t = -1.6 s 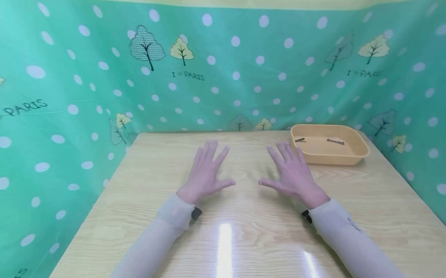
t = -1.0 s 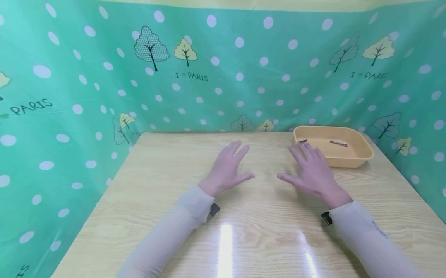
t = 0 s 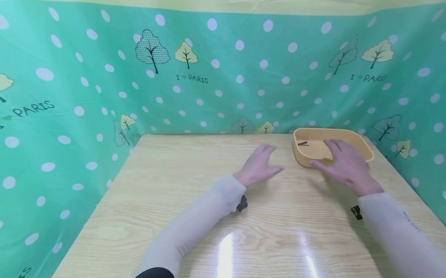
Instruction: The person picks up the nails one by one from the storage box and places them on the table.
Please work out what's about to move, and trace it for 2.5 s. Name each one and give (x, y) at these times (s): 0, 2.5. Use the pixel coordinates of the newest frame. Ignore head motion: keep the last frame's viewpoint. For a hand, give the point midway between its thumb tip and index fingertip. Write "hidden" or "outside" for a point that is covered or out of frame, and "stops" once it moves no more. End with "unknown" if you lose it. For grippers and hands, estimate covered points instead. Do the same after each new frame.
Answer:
left hand: (278, 157) (302, 146)

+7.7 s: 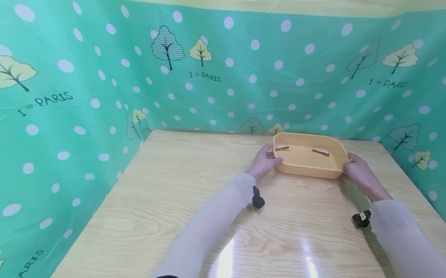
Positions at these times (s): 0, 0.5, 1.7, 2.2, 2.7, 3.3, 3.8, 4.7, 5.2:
orange plastic storage box: (311, 155) (308, 155) (300, 156) (297, 156) (295, 156) (293, 156) (290, 157) (285, 158) (283, 157)
left hand: (276, 152) (273, 152) (266, 153) (262, 153) (259, 153) (257, 154) (254, 154) (250, 155) (247, 156)
right hand: (347, 161) (342, 162) (336, 162) (333, 163) (330, 162) (329, 163) (325, 163) (320, 163) (317, 163)

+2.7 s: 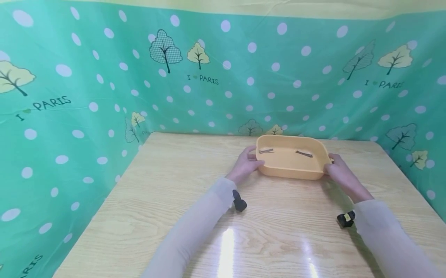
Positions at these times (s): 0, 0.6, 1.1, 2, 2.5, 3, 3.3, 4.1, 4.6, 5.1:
orange plastic storage box: (293, 157) (291, 157) (288, 158) (283, 159) (281, 158) (278, 159) (277, 159) (275, 160) (272, 160) (270, 161)
left hand: (257, 155) (255, 155) (253, 155) (248, 157) (246, 157) (243, 157) (241, 158) (239, 158) (237, 158) (235, 160)
right hand: (327, 163) (327, 163) (323, 163) (318, 164) (315, 164) (313, 163) (312, 163) (309, 163) (307, 164) (305, 165)

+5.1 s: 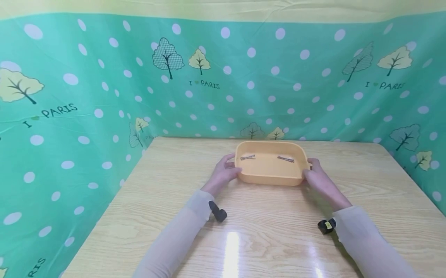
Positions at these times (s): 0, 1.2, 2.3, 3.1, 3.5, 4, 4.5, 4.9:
orange plastic storage box: (271, 163) (267, 163) (264, 164) stops
left hand: (236, 162) (231, 164) (228, 165) stops
right hand: (307, 167) (301, 168) (298, 168) (296, 167) (290, 157) (277, 152) (264, 152) (253, 152)

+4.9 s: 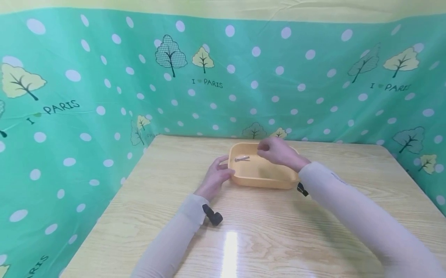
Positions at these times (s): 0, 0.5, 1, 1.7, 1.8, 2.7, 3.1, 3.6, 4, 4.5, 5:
right hand: (256, 152) (249, 154) (247, 153) (245, 160) (245, 161) (233, 161) (234, 165) (237, 165) (235, 163) (239, 163) (247, 160)

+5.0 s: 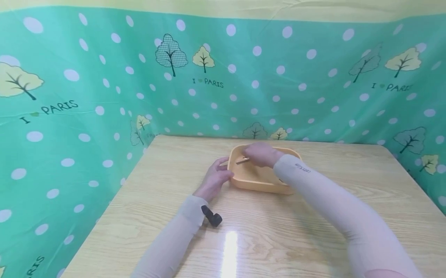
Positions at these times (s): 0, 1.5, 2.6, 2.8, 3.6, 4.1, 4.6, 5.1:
small dark metal nail: hidden (277, 155) (299, 153) (303, 153) (311, 160) (310, 167) (311, 170) (312, 170)
right hand: (248, 160) (278, 157) (301, 156) (306, 156) (314, 162) (312, 169) stops

